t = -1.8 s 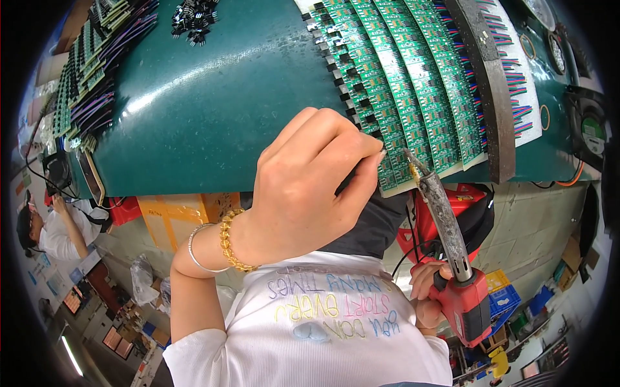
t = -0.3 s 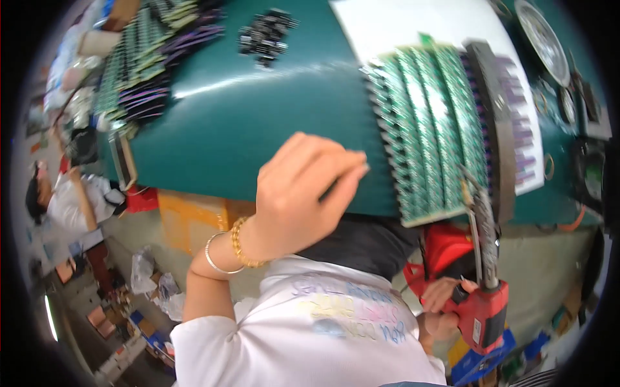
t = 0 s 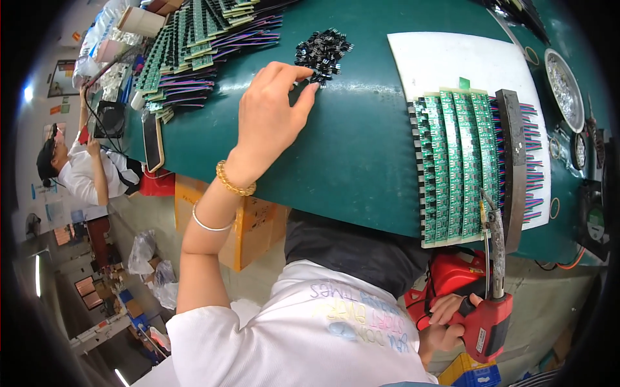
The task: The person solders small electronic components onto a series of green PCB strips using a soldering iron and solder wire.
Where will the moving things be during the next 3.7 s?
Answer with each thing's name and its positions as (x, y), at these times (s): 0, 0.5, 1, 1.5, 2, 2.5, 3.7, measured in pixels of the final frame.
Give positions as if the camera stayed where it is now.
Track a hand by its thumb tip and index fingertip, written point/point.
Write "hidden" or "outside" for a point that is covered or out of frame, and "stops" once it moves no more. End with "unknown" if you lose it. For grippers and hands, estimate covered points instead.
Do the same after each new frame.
red soldering gun: (491, 308) (488, 309) (489, 307) (498, 292) (490, 290) (487, 337) (450, 336)
small black connector: hidden (310, 68) (306, 68) (352, 117) (395, 171) (427, 220) (430, 220)
left hand: (307, 84)/(305, 71) (299, 74)/(298, 71) (300, 84)/(309, 73) (415, 311)/(434, 302) (398, 300)/(426, 293) (412, 217)/(423, 214) (415, 218)/(425, 215)
right hand: (453, 329)/(452, 296) (448, 342)/(471, 288) (449, 332)/(475, 288) (419, 310)/(465, 280) (425, 295)/(460, 273) (439, 351)/(470, 306) (406, 341)/(414, 341)

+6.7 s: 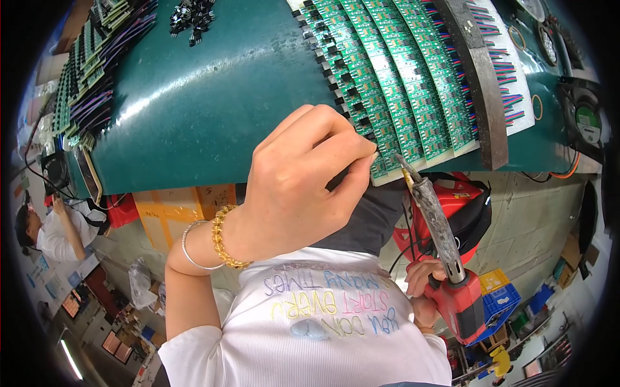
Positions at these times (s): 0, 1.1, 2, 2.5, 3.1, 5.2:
red soldering gun: (457, 288) (495, 255) (487, 230) (490, 249) (464, 287) (457, 289)
small black connector: (376, 152) (368, 165) (368, 165) hidden hidden hidden
small black connector: hidden (196, 38) (300, 107) (373, 169) (376, 166) hidden
left hand: (358, 154)/(367, 146) (194, 46)/(191, 39) (381, 258)/(405, 242) (357, 170)/(369, 162) (360, 164)/(370, 158) unknown
right hand: (408, 298)/(424, 284) (456, 306)/(469, 237) (400, 250)/(433, 217) (406, 264)/(428, 242) (425, 320)/(429, 295) (411, 316)/(425, 289)

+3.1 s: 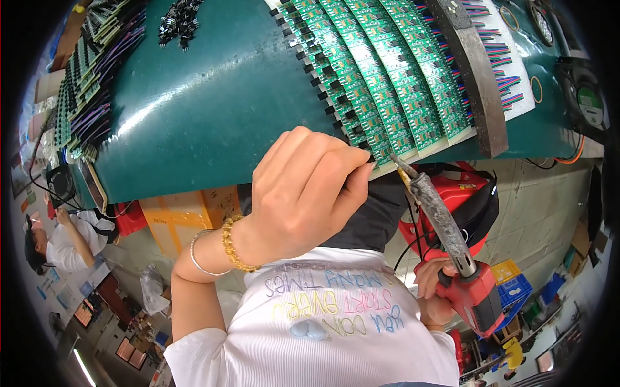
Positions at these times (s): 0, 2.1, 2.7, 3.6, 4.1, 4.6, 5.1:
red soldering gun: (471, 283) (463, 285) (469, 287) (606, 181) (535, 142) (549, 95) outside
small black connector: (372, 160) hidden (375, 160) (362, 168) stops
right hand: (430, 318)/(435, 292) (417, 313)/(432, 285) (416, 313)/(429, 289) (514, 252)/(555, 164) (480, 205)/(493, 166) (506, 149)/(515, 92) (409, 91)/(395, 51)

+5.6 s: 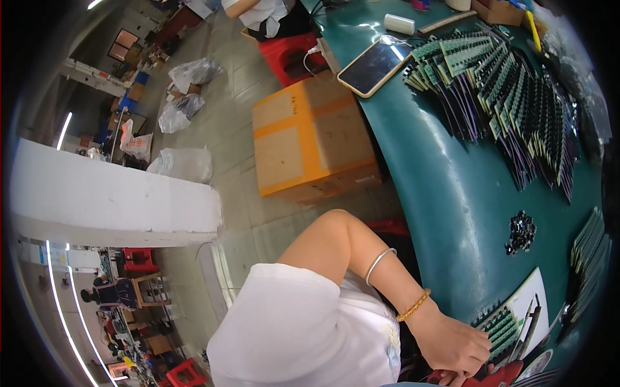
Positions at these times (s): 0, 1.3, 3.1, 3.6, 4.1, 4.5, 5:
red soldering gun: (506, 373) outside outside outside outside outside outside
left hand: (452, 381)/(459, 372) (505, 302)/(510, 306) stops
right hand: (452, 348)/(453, 347) outside outside/(404, 378) outside/(390, 383) outside/(407, 380) outside/(406, 375) outside/(431, 377)

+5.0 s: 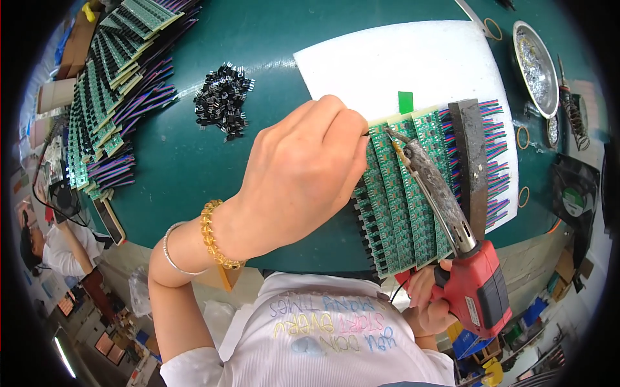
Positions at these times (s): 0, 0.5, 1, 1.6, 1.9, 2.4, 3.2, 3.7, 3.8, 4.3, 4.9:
red soldering gun: (472, 263) (465, 250) (465, 250) (486, 260) (487, 251) (480, 257) (479, 247) (481, 235) (481, 233) (478, 267) (463, 267)
small black connector: (367, 134) (367, 132) (367, 131) (336, 151) stops
small black connector: hidden hidden hidden hidden (202, 97) (193, 107) hidden hidden hidden (367, 143) (369, 145)
left hand: (352, 141)/(352, 137) (350, 136)/(353, 132) (350, 135)/(353, 131) (221, 133)/(216, 121) (199, 108)/(194, 100) (190, 107)/(185, 106) (393, 296)/(394, 292) (382, 295)/(400, 283) (379, 297)/(401, 281) (351, 145)/(357, 142) (353, 148)/(360, 145)
right hand: (428, 316)/(435, 257) (423, 297)/(436, 256) (425, 303)/(438, 257) (448, 300)/(457, 256) (453, 289)/(461, 247) (446, 300)/(454, 251) (404, 285)/(440, 242) (408, 275)/(442, 238) (411, 274)/(444, 238) (442, 300)/(422, 294) (428, 325)/(426, 261)

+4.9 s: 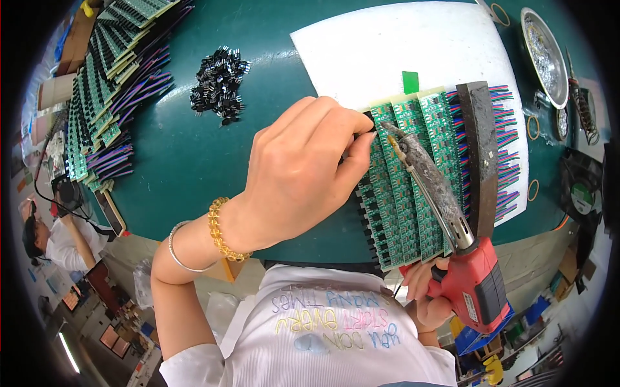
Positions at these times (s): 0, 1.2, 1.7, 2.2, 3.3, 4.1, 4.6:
red soldering gun: (471, 261) (471, 269) (472, 269) (476, 266) (497, 252) (491, 240) (486, 241)
small black connector: (373, 129) (373, 128) hidden hidden (339, 140) stops
small black connector: hidden hidden hidden hidden (197, 85) (321, 203) (406, 282)
right hand: (432, 322)/(432, 254) (428, 299)/(422, 265) (436, 312)/(431, 264) (435, 317)/(442, 259) (464, 301)/(471, 241) (420, 282)/(448, 234) (401, 280)/(436, 240)

